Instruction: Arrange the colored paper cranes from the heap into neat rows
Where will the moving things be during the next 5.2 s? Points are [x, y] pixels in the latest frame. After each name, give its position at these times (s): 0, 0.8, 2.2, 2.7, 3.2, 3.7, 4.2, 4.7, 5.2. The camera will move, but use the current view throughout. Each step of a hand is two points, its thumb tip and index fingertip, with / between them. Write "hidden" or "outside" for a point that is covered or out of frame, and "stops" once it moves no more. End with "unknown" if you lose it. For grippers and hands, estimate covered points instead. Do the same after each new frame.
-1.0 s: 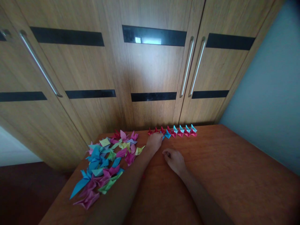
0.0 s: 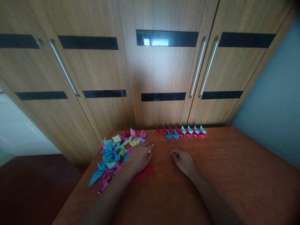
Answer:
blue paper crane: hidden hidden hidden hidden [155, 161] [165, 159] [163, 138] stops
left hand: [151, 154]/[154, 151] [116, 160]/[119, 154] [122, 154]/[120, 154] [119, 158]/[119, 160] [148, 162]/[151, 162] [159, 162]/[163, 161] [160, 138]/[163, 140] [162, 137]/[163, 138] [162, 136]/[163, 138]
right hand: [174, 154]/[171, 155] [175, 155]/[171, 155] [174, 155]/[171, 155] [174, 155]/[171, 155] [164, 159]/[161, 156] [169, 153]/[167, 154] [172, 148]/[170, 149] stops

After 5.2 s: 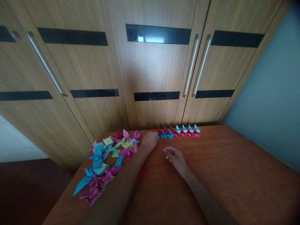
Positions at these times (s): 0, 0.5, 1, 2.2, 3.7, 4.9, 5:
light blue paper crane: [100, 171] [100, 171] [100, 171] [100, 171] hidden [117, 163] [119, 163]
left hand: [156, 137]/[157, 138] [149, 158]/[150, 154] [123, 169]/[128, 164] [81, 164]/[83, 158] [107, 177]/[116, 169] [120, 165]/[125, 162] [121, 165]/[125, 162]
right hand: [165, 151]/[163, 151] [165, 152]/[164, 153] [165, 153]/[163, 154] [165, 154]/[163, 155] [135, 157]/[128, 153] [143, 156]/[139, 153] [143, 156]/[139, 153]

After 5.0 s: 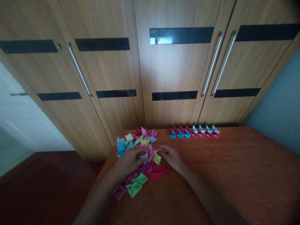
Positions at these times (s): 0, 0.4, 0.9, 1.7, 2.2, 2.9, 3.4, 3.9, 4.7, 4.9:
light blue paper crane: [143, 156] [147, 160] [146, 160] [164, 160] [164, 161] [161, 160] [167, 139] [167, 136] stops
left hand: [145, 158]/[148, 156] [143, 154]/[148, 155] [140, 160]/[146, 158] [159, 161]/[164, 159] [160, 162]/[164, 160] [155, 156]/[159, 155] [149, 156]/[153, 154] [151, 157]/[155, 156] [146, 156]/[150, 154] [138, 163]/[142, 160]
right hand: [162, 152]/[159, 150] [164, 154]/[160, 151] [163, 155]/[159, 153] [168, 156]/[166, 157] [168, 159]/[167, 161] [167, 160]/[167, 163] [170, 142]/[171, 144] [169, 139]/[171, 141] [171, 148]/[172, 151] [174, 157]/[174, 161]

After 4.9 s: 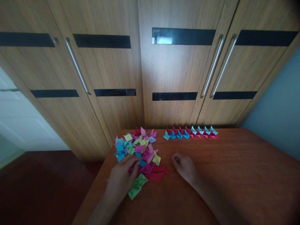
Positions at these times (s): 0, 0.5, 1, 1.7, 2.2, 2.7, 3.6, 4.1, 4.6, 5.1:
green paper crane: [135, 191] [135, 191] [135, 191] [140, 177] [165, 162] [172, 148] [171, 141] stops
left hand: [139, 164]/[142, 161] [130, 195]/[135, 185] [126, 194]/[134, 185] [133, 181]/[136, 176] [159, 161]/[166, 160] [156, 164]/[162, 162] [157, 169]/[165, 167] [147, 156]/[150, 155] [134, 186]/[139, 180] [133, 184]/[143, 180]
right hand: [173, 158]/[174, 162] [174, 160]/[174, 164] [174, 159]/[173, 163] [175, 159]/[173, 162] [171, 163]/[169, 163] [176, 152]/[177, 155] [174, 147]/[175, 150] [177, 156]/[178, 159] stops

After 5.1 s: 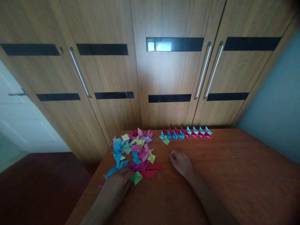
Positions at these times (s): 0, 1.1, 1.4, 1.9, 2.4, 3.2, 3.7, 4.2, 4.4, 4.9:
green paper crane: [137, 178] [160, 159] [160, 160] [179, 146] [174, 142] stops
left hand: [128, 180]/[137, 176] [152, 157]/[158, 155] [153, 159]/[159, 157] [158, 167]/[166, 165] [164, 177]/[172, 177] [164, 176]/[172, 176] [138, 149]/[141, 147] [125, 148]/[126, 147] [128, 149]/[127, 149] [124, 147]/[124, 149]
right hand: [172, 155]/[172, 159] [166, 164]/[166, 166] [164, 162]/[167, 168] [181, 149]/[182, 154] [175, 145]/[177, 148] [174, 145]/[176, 148] [174, 156]/[175, 159] stops

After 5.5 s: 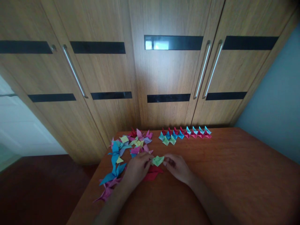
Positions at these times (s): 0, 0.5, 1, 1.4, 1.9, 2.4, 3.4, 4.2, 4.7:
green paper crane: [158, 161] [173, 149] [180, 142] stops
pink paper crane: [105, 194] [105, 194] [105, 194] [105, 194] [105, 194] [107, 194] [110, 194] [129, 181] [130, 182]
left hand: [150, 161]/[155, 159] [151, 163]/[157, 159] [156, 172]/[163, 172] [158, 174]/[165, 174] [158, 175]/[165, 176] [142, 157]/[146, 155] [108, 195]/[109, 190] [130, 177]/[133, 171] [148, 143]/[147, 138]
right hand: [165, 163]/[163, 161] [177, 152]/[177, 155] [183, 146]/[184, 147] [182, 144]/[184, 145] [182, 145]/[183, 147] [178, 155]/[179, 158] stops

